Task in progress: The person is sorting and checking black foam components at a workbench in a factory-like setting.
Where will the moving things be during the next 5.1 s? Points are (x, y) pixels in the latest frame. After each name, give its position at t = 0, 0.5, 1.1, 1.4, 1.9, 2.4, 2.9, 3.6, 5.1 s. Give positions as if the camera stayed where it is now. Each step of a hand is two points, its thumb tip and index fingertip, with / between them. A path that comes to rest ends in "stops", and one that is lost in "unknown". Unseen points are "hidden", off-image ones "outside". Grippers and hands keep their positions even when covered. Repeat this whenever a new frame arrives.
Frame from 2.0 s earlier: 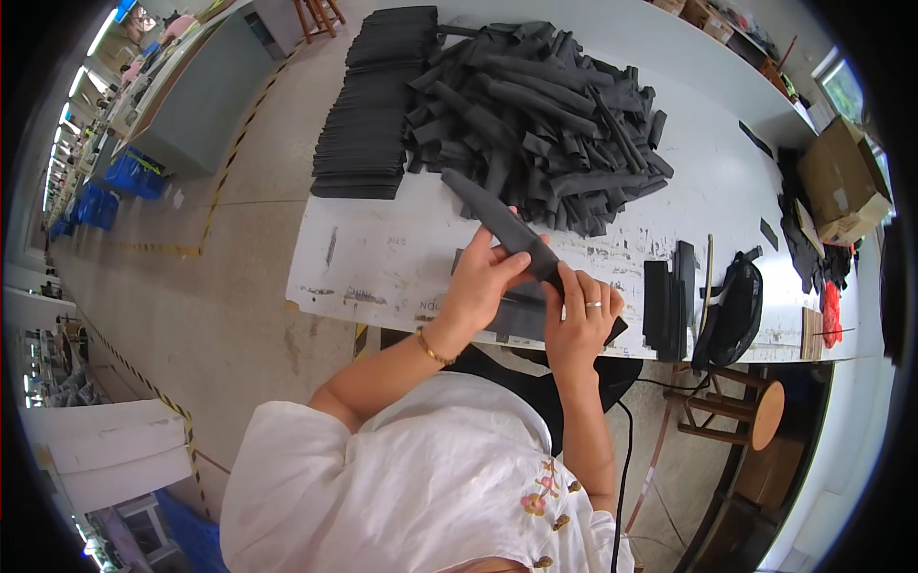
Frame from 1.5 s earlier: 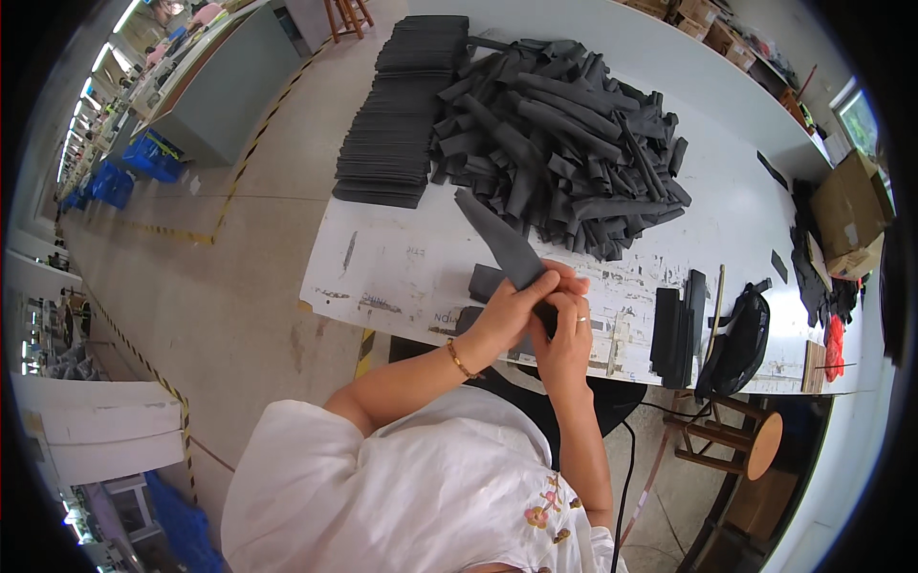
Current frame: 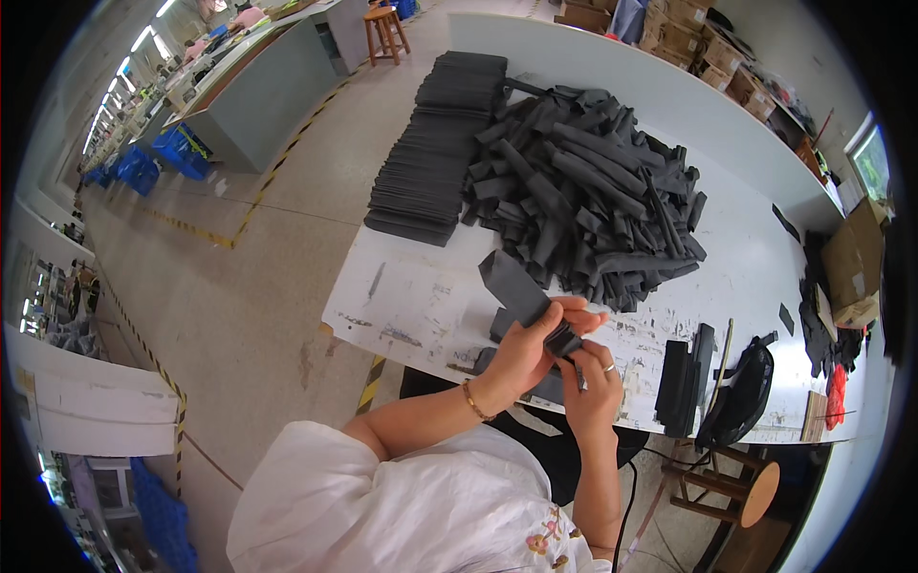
dark gray fabric sleeve: (528, 302) (542, 309) (564, 316) (563, 322) (553, 330) (540, 337) (544, 343) stops
dark gray fabric sleeve: (546, 241) (546, 241) (546, 241) (546, 241) (546, 241) (546, 241) (546, 241) (514, 217) (539, 278)
flat black foam insert strip: (673, 380) (673, 380) (673, 380) (673, 380) (673, 380) (673, 380) (673, 380) (664, 368) (601, 360)
left hand: (552, 304)/(580, 302) (548, 295)/(580, 291) (493, 272)/(508, 263) (506, 271)/(509, 255) (517, 302)/(528, 300) (513, 301)/(517, 298) (522, 216)/(522, 217) (504, 218)/(511, 218) (540, 276)/(543, 262)
right hand: (564, 363)/(570, 358) (580, 346)/(583, 345) (616, 349)/(611, 354) (613, 352)/(613, 357) (606, 358)/(612, 357) (590, 343)/(592, 343) (652, 372)/(655, 371) (663, 381)/(670, 374) (574, 363)/(591, 343)

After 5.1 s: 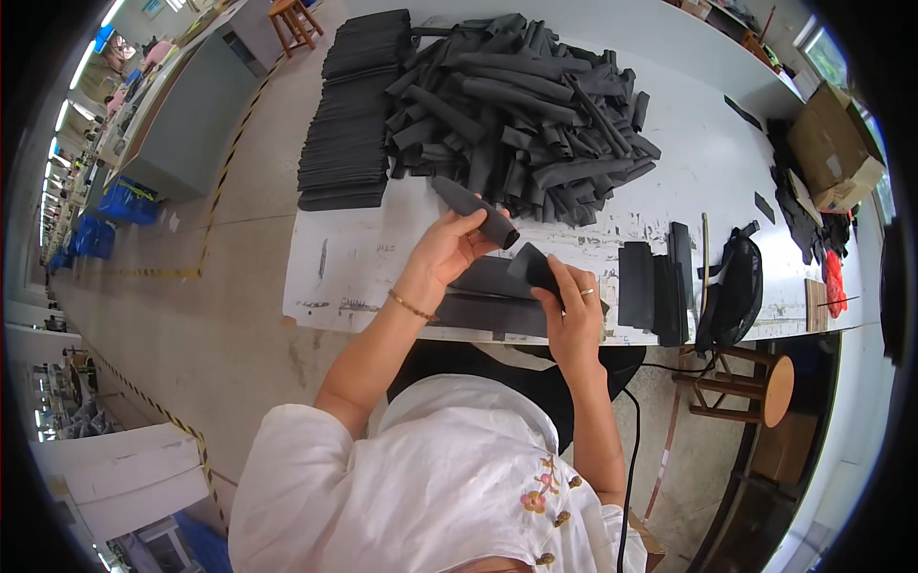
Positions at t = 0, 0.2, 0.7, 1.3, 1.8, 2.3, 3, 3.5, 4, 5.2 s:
dark gray fabric sleeve: (475, 211) (485, 218) (434, 207) (451, 206) (461, 216) (452, 226) (455, 219) (497, 256) (489, 316) (499, 276)
flat black foam insert strip: (554, 281) (571, 285) (521, 275) hidden hidden hidden hidden hidden hidden hidden
left hand: (481, 209)/(482, 195) (490, 219)/(494, 199) (506, 227)/(510, 195) (514, 237)/(537, 240) (491, 209)/(516, 201) (491, 228)/(516, 222) (466, 201)/(496, 184) (444, 211)/(465, 211) (456, 304)/(446, 301) (449, 269)/(441, 269)
right hand: (537, 291)/(549, 266) (548, 278)/(549, 259) (514, 281)/(532, 245) (512, 291)/(522, 273) (534, 289)/(540, 283) (525, 282)/(531, 280) (536, 268)/(546, 271) (554, 276)/(558, 280) (546, 319)/(557, 316) (559, 282)/(562, 290)

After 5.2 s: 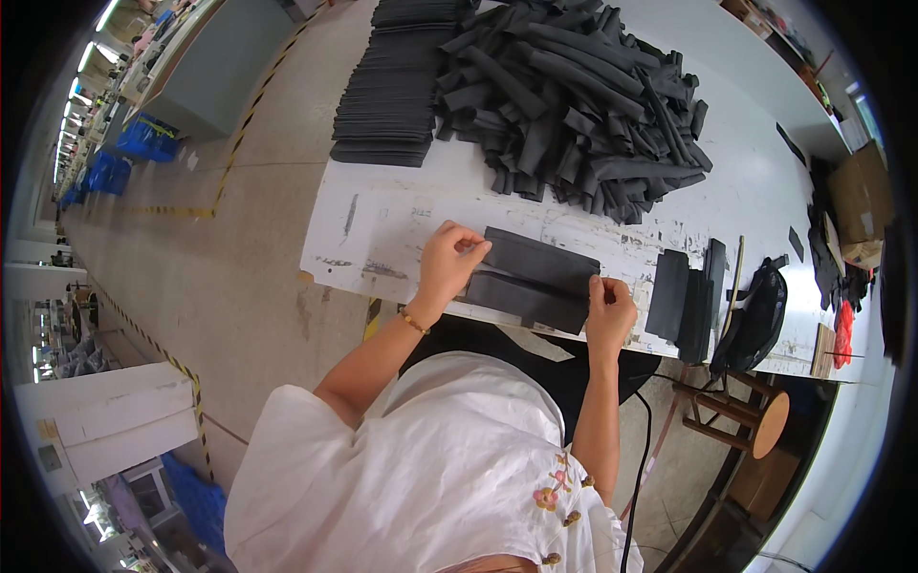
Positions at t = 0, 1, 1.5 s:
dark gray fabric sleeve: (506, 83) (493, 81) (484, 121)
flat black foam insert strip: (667, 295) (661, 280) (627, 339)
left hand: (487, 245)/(478, 244) (500, 78)/(491, 89) (482, 129)/(484, 127)
right hand: (596, 277)/(597, 286) (651, 287)/(663, 287) (610, 358)/(630, 340)

